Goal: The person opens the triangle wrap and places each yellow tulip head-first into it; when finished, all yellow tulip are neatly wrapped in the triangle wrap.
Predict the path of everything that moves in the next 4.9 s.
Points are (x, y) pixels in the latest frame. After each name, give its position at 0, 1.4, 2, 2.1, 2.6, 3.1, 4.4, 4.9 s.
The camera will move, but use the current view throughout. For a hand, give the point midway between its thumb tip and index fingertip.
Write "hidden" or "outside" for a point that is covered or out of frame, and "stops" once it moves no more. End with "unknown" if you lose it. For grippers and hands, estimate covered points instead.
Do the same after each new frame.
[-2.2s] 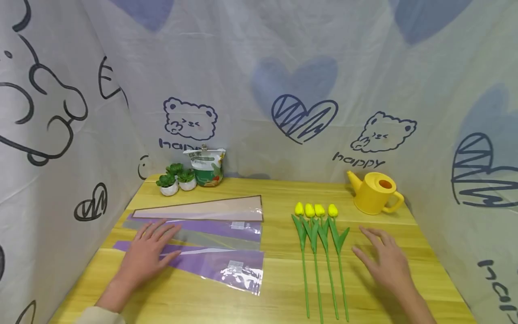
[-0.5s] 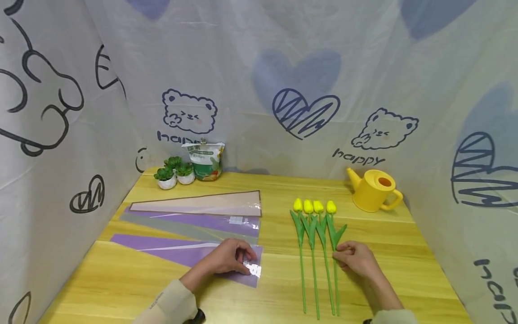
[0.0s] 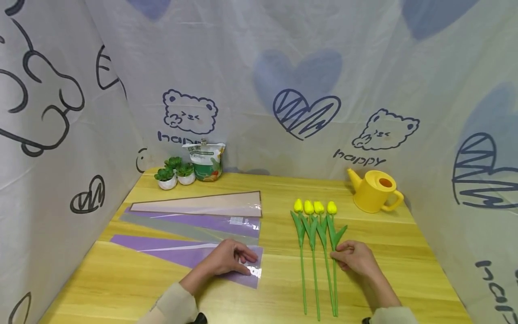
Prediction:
yellow tulip: (334, 250) (334, 250) (335, 250) (335, 250) (334, 250) (335, 250) (353, 241) (335, 251)
left hand: (253, 261) (255, 261) (254, 261) (254, 261) (254, 257) (254, 256) (252, 254) (252, 251)
right hand: (328, 249) (328, 251) (328, 251) (328, 251) (328, 251) (329, 250) (336, 238) (317, 247)

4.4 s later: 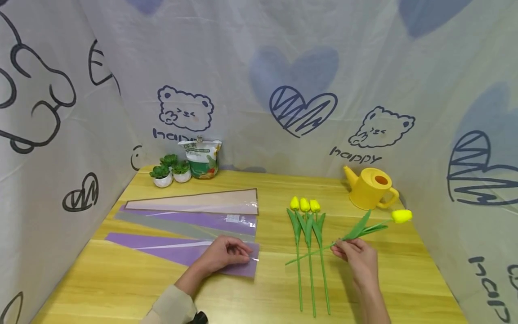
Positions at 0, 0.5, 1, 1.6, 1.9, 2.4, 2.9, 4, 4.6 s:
yellow tulip: (349, 238) (331, 249) (316, 251) (293, 251) (288, 252) (279, 253) (275, 252) (273, 254) (272, 257)
right hand: (332, 236) (314, 244) (300, 246) (281, 246) (277, 246) (269, 248) (265, 248) (267, 251) (270, 256)

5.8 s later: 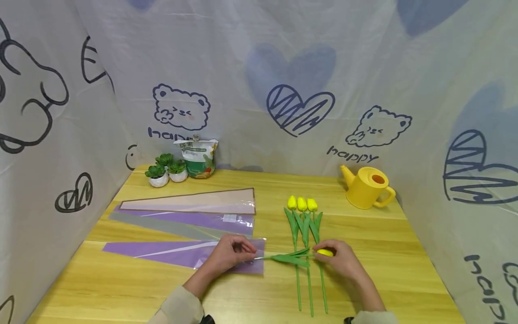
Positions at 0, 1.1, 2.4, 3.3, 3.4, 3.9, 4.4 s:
purple triangle wrap: (195, 254) (196, 254) (207, 254) stops
yellow tulip: (270, 257) (270, 256) (253, 256) (242, 256) (241, 256) stops
left hand: (254, 250) (255, 250) (264, 250) stops
right hand: (309, 247) (308, 249) (289, 248) (280, 248) (279, 248) stops

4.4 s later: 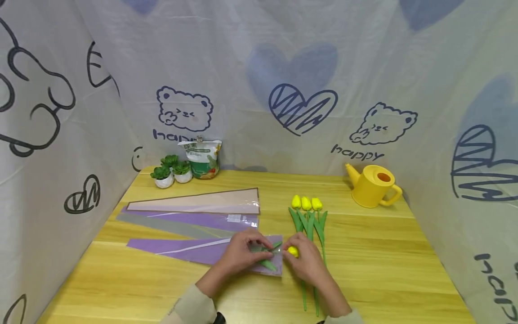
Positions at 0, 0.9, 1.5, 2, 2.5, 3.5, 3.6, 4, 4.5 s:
yellow tulip: (241, 255) (241, 255) (241, 255) (241, 255) (244, 255) (229, 253) (229, 253) (226, 253) (223, 253)
left hand: (270, 247) (256, 251) (256, 251) (256, 252) (255, 251) (260, 249) stops
right hand: (279, 248) (280, 249) (292, 251) (290, 253) (293, 250) (281, 250) stops

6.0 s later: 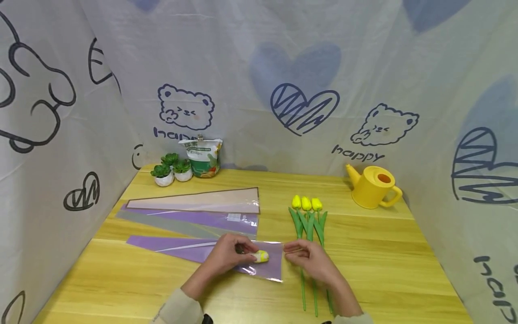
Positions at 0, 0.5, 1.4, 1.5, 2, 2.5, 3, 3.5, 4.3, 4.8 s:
right hand: (281, 247) (279, 250) (283, 246) (291, 242) (323, 236) (320, 243) (318, 244) (318, 246) (320, 246) (324, 239)

